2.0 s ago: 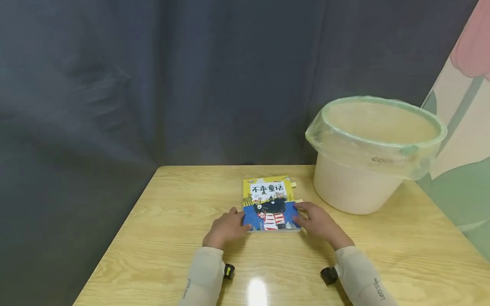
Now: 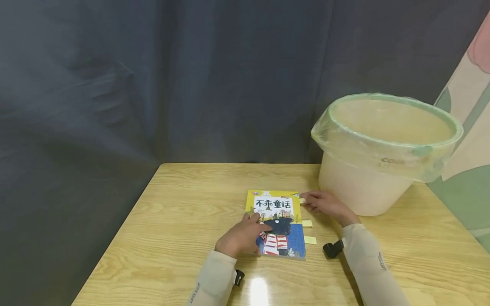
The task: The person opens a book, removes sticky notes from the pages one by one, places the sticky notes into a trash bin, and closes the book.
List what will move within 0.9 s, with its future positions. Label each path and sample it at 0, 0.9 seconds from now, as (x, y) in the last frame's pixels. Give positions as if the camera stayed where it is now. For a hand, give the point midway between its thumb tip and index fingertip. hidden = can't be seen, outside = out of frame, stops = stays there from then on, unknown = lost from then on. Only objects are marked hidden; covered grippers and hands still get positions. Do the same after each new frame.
left hand: (273, 243) (275, 227)
right hand: (308, 198) (303, 189)

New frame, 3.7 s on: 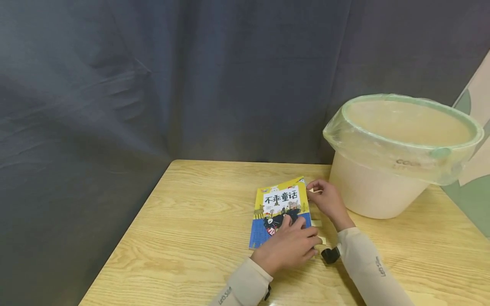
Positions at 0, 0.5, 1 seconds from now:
small yellow sticky tab: (312, 190) (311, 191) (302, 192)
left hand: (325, 249) (322, 237) (278, 203)

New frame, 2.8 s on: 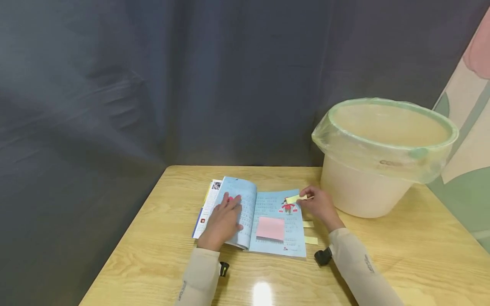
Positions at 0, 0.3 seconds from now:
left hand: (249, 217) (254, 226)

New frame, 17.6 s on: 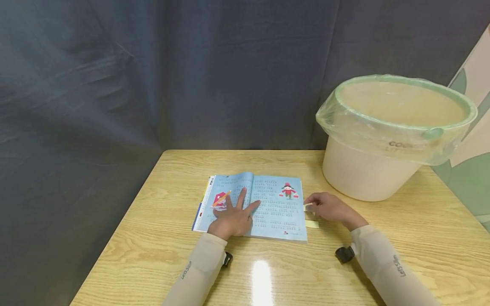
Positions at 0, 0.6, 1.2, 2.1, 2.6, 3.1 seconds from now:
small yellow sticky tab: (308, 205) (308, 201) (307, 192) (306, 189) (305, 191) hidden
right hand: (312, 207) (311, 202) (310, 194) (310, 186) (310, 187) unknown

